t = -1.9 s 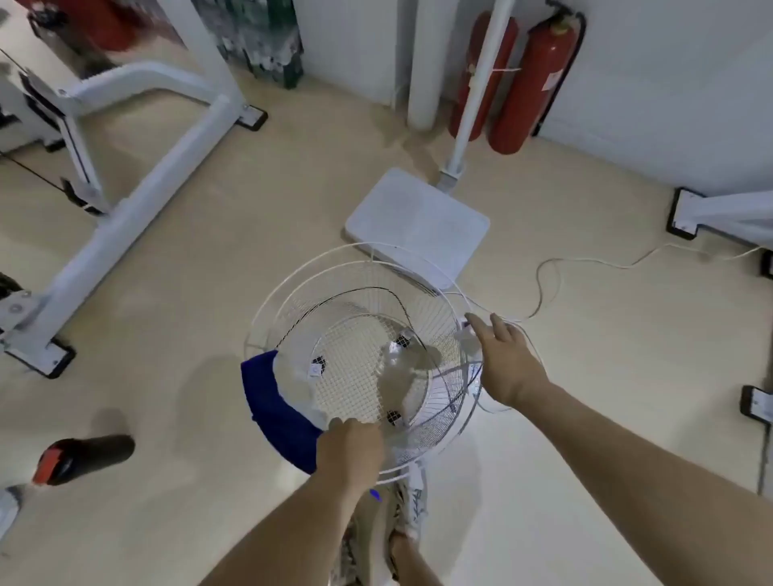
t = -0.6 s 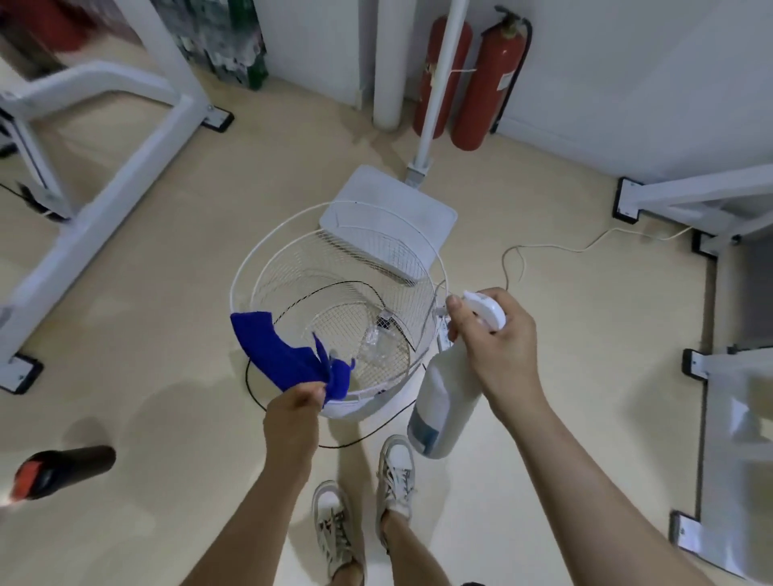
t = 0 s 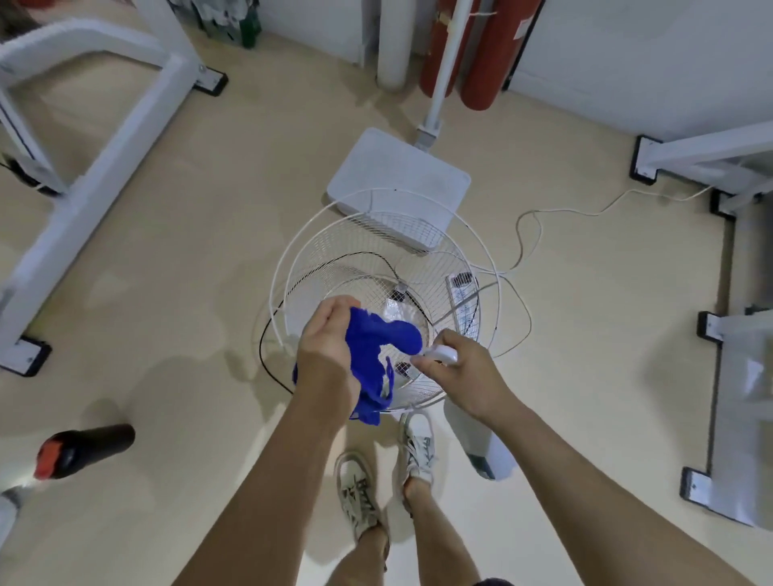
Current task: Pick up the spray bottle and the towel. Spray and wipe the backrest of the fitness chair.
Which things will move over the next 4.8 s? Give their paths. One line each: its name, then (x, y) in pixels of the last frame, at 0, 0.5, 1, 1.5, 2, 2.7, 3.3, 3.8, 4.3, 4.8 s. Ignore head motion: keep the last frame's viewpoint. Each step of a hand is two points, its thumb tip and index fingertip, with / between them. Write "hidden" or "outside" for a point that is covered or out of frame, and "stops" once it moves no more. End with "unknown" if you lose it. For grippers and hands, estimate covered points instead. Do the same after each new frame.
blue towel: (372, 356) (333, 418) hidden hidden hidden hidden hidden hidden hidden hidden
white spray bottle: (473, 423) (664, 331) hidden hidden hidden hidden hidden hidden hidden hidden
left hand: (347, 304)/(362, 309) (656, 465)/(577, 273) unknown
right hand: (413, 357)/(438, 364) outside unknown

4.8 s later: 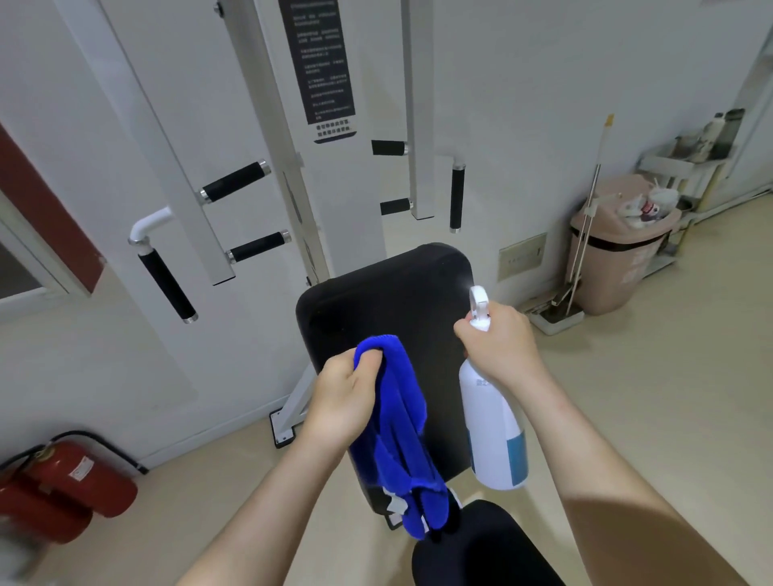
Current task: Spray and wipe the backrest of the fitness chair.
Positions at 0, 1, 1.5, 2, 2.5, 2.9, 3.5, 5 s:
blue towel: (399, 429) (366, 325) (471, 282) (474, 354) (343, 310) (353, 295) (395, 357) (453, 436)
white spray bottle: (490, 405) (418, 430) (476, 395) (536, 421) (504, 429) (482, 440) (506, 469) (542, 478)
left hand: (374, 350)/(382, 380) (362, 339)/(360, 281) (469, 276)/(451, 237) (460, 347)/(470, 333) (313, 312)/(304, 291) (366, 306)/(361, 261) (415, 358)/(432, 340) (474, 445)/(490, 428)
right hand: (466, 321)/(468, 334) (388, 356)/(394, 352) (465, 324)/(463, 318) (509, 355)/(506, 344) (449, 377)/(452, 371) (440, 384)/(439, 378) (471, 406)/(465, 393) (520, 452)/(514, 450)

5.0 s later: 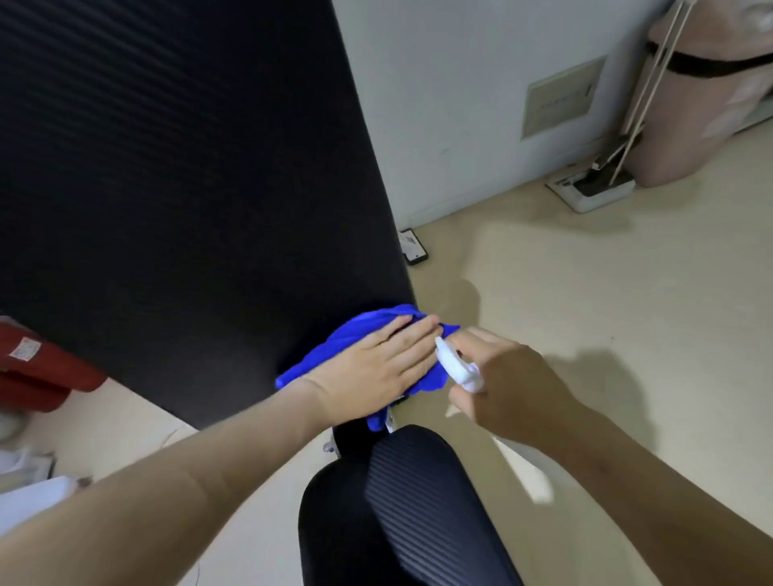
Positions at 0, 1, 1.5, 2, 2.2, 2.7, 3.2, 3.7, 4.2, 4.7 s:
blue towel: (362, 344) (11, 205) (210, 377) (282, 422) (291, 421) (192, 343) (355, 378) (340, 390) (239, 466) (316, 402)
white spray bottle: (498, 425) (335, 477) (304, 493) (381, 433) (404, 428) (410, 422) (477, 463) (470, 477) (422, 473) (442, 478)
left hand: (396, 359)/(431, 333) outside (230, 375)/(191, 329) (294, 429)/(270, 394) (320, 420)/(301, 385) (197, 324)/(125, 272) (383, 383)/(402, 352) (342, 397)/(360, 373) (205, 448)/(206, 457) (338, 409)/(354, 380)
right hand: (466, 378)/(459, 373) (231, 474)/(239, 460) (272, 497)/(280, 479) (360, 430)/(358, 420) (381, 419)/(384, 415) (389, 409)/(388, 406) (424, 425)/(429, 420) (409, 434)/(412, 439) (338, 471)/(340, 474) (378, 433)/(386, 449)

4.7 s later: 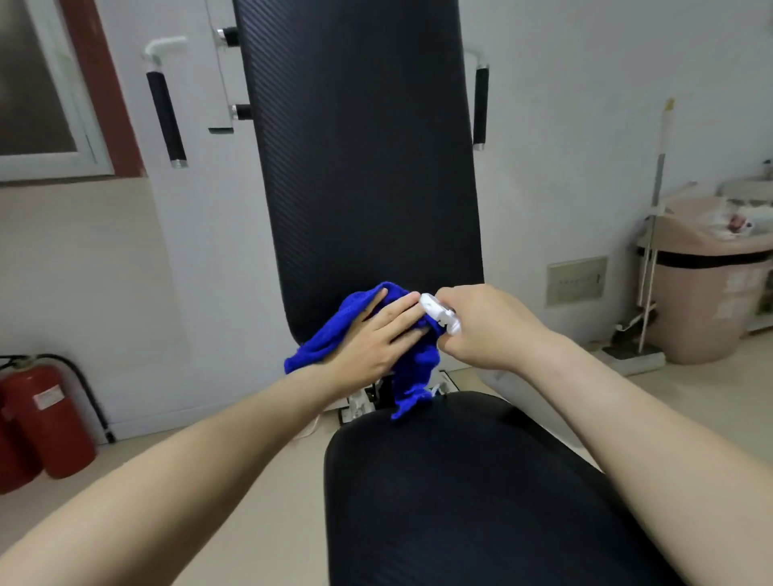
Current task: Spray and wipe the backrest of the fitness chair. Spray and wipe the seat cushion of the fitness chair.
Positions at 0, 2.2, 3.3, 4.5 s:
blue towel: (374, 338) (372, 467) (425, 435) outside
white spray bottle: (507, 381) (581, 416) (707, 431) outside
left hand: (393, 351)/(414, 321) (375, 434)/(362, 415) (454, 412)/(433, 384) outside/(532, 578)
right hand: (442, 327)/(452, 327) (523, 407)/(538, 393) (594, 411)/(596, 399) outside

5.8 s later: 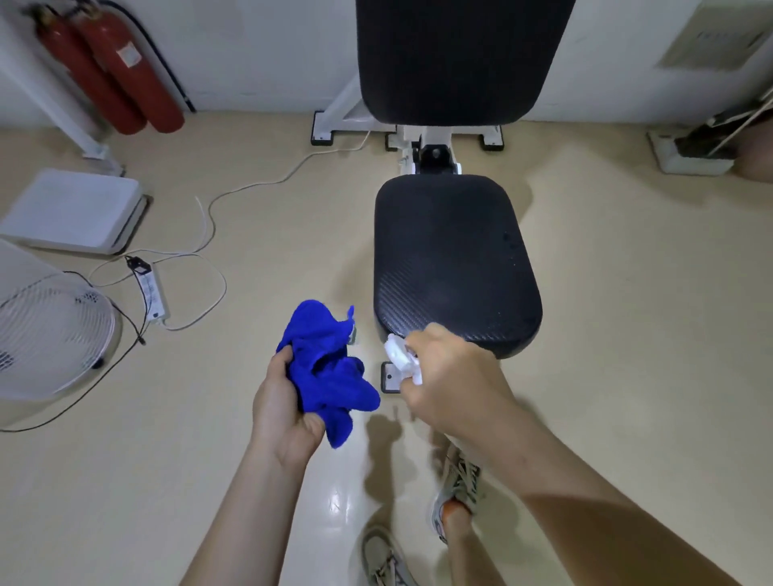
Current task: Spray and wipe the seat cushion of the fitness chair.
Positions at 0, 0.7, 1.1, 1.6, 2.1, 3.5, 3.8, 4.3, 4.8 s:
blue towel: (326, 369) (410, 281) (406, 187) (461, 226) (461, 313) (432, 261) (412, 187) (465, 225) (388, 187)
white spray bottle: (423, 381) (483, 280) (563, 271) (593, 290) (604, 334) (579, 302) (569, 259) (580, 243) (539, 226)
left hand: (303, 349)/(324, 335) (434, 303)/(440, 281) (415, 203)/(409, 184) (519, 228)/(520, 209) (527, 358)/(536, 348) (527, 267)/(527, 264) (451, 184)/(451, 166) (543, 240)/(538, 238) (397, 173)/(399, 182)
right hand: (415, 374)/(418, 370) (472, 257)/(470, 261) (530, 245)/(522, 238) (564, 262)/(555, 245) (570, 298)/(560, 274) (537, 256)/(531, 243) (535, 231)/(533, 226) (548, 202)/(544, 191) (511, 201)/(497, 187)

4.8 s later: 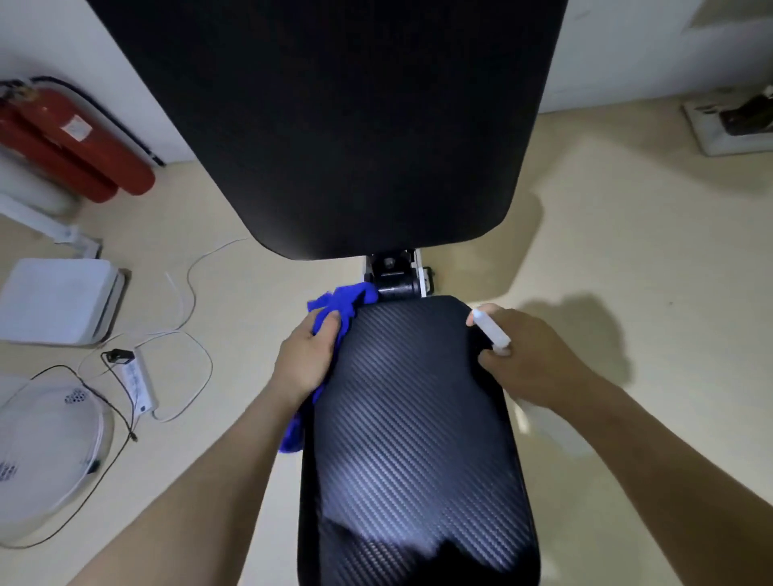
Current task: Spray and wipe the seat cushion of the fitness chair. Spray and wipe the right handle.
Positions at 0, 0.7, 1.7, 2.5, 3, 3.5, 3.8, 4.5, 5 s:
blue towel: (329, 326) (339, 438) hidden hidden outside outside outside outside outside
white spray bottle: (531, 393) (559, 447) hidden hidden outside outside outside outside outside
left hand: (336, 311)/(345, 310) (403, 432)/(377, 411) unknown
right hand: (489, 350)/(469, 325) (501, 404)/(477, 374) unknown

